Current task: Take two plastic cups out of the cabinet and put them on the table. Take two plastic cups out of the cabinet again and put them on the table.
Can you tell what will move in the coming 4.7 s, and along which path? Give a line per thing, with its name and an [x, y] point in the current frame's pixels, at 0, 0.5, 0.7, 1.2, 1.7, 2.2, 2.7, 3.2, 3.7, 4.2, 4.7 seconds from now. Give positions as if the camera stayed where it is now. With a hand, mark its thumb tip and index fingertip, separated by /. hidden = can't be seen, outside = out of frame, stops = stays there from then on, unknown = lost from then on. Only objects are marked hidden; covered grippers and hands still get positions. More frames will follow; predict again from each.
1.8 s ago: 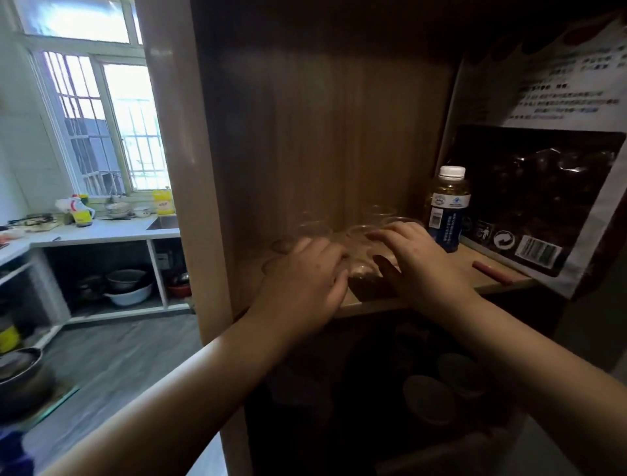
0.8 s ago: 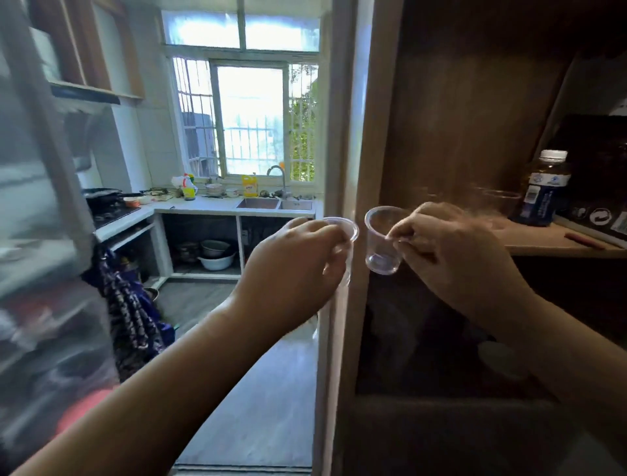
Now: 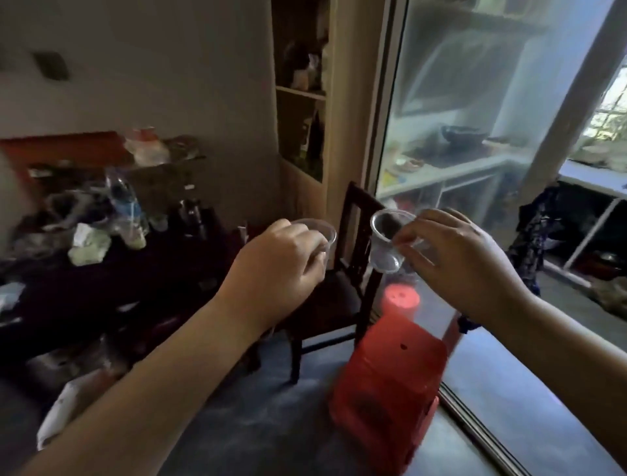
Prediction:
clear plastic cup: [317, 238] [248, 218] [235, 208] [178, 203] [160, 204] [165, 214] [172, 225] [172, 228] [172, 223] [168, 204] hidden
clear plastic cup: [390, 239] [295, 206] [277, 192] [205, 199] [177, 194] [185, 209] [187, 217] [189, 218] [187, 218] [178, 201] hidden
left hand: [322, 251]/[320, 254] [250, 224]/[250, 228] [239, 214]/[239, 217] [181, 205]/[182, 207] [162, 206]/[164, 208] [168, 216]/[170, 217] [175, 226]/[177, 228] [179, 231]/[177, 229] [178, 228]/[173, 223] [171, 200]/[169, 200] [197, 149]/[198, 144]
right hand: [400, 248]/[394, 244] [304, 215]/[301, 212] [285, 200]/[281, 196] [214, 205]/[207, 204] [184, 200]/[178, 200] [191, 213]/[186, 214] [195, 222]/[190, 223] [195, 224]/[189, 223] [193, 225]/[187, 224] [188, 199]/[188, 197] [205, 149]/[214, 142]

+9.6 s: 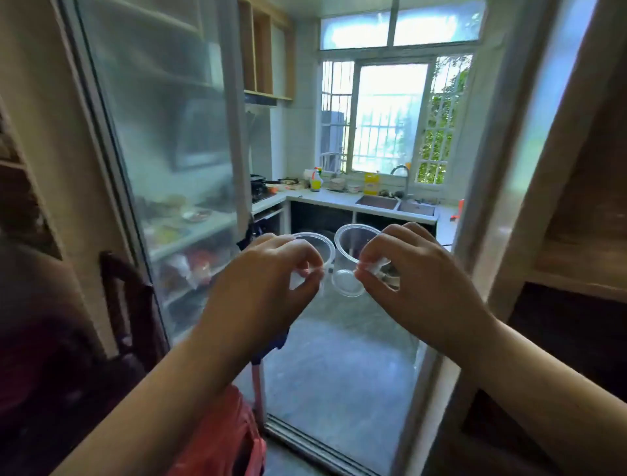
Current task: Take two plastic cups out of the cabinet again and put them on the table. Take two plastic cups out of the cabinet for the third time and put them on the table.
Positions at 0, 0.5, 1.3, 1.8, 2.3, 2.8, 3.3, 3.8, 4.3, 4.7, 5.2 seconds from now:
clear plastic cup: [311, 260] outside outside outside outside outside outside outside outside outside outside
clear plastic cup: [354, 258] outside outside outside outside outside outside outside outside outside hidden
left hand: [322, 272]/[319, 270] outside outside outside outside outside outside outside outside outside outside
right hand: [358, 271]/[365, 268] outside outside outside outside outside outside outside outside outside outside

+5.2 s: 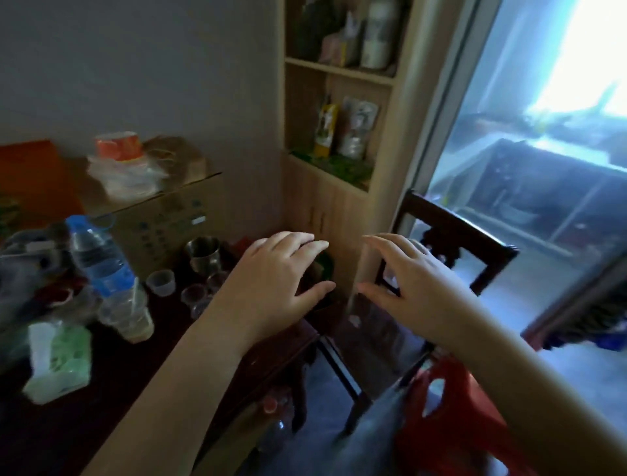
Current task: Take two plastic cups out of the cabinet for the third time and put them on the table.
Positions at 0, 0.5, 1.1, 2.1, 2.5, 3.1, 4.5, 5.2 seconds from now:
left hand: [334, 281]/[327, 238] outside unknown
right hand: [354, 283]/[363, 232] outside unknown

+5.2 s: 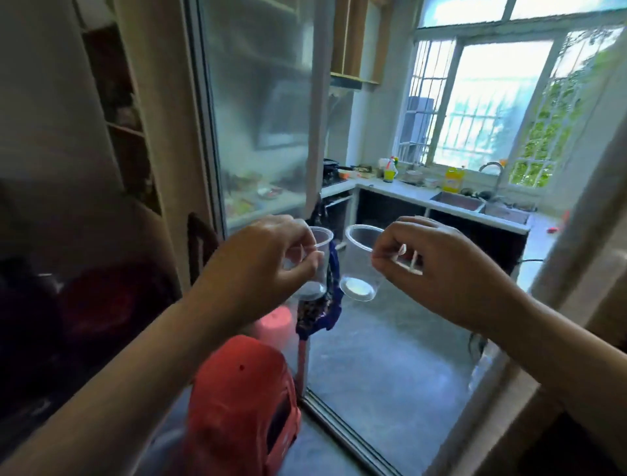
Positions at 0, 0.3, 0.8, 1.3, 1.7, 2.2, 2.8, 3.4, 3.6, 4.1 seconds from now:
clear plastic cup: [310, 261] [96, 287] outside outside outside outside outside outside stops
clear plastic cup: [363, 262] [159, 276] outside outside outside outside outside outside outside outside
left hand: [321, 256]/[312, 258] [95, 280]/[83, 286] outside outside outside outside outside outside stops
right hand: [376, 260]/[380, 263] [159, 277]/[162, 273] outside outside outside outside outside outside outside outside

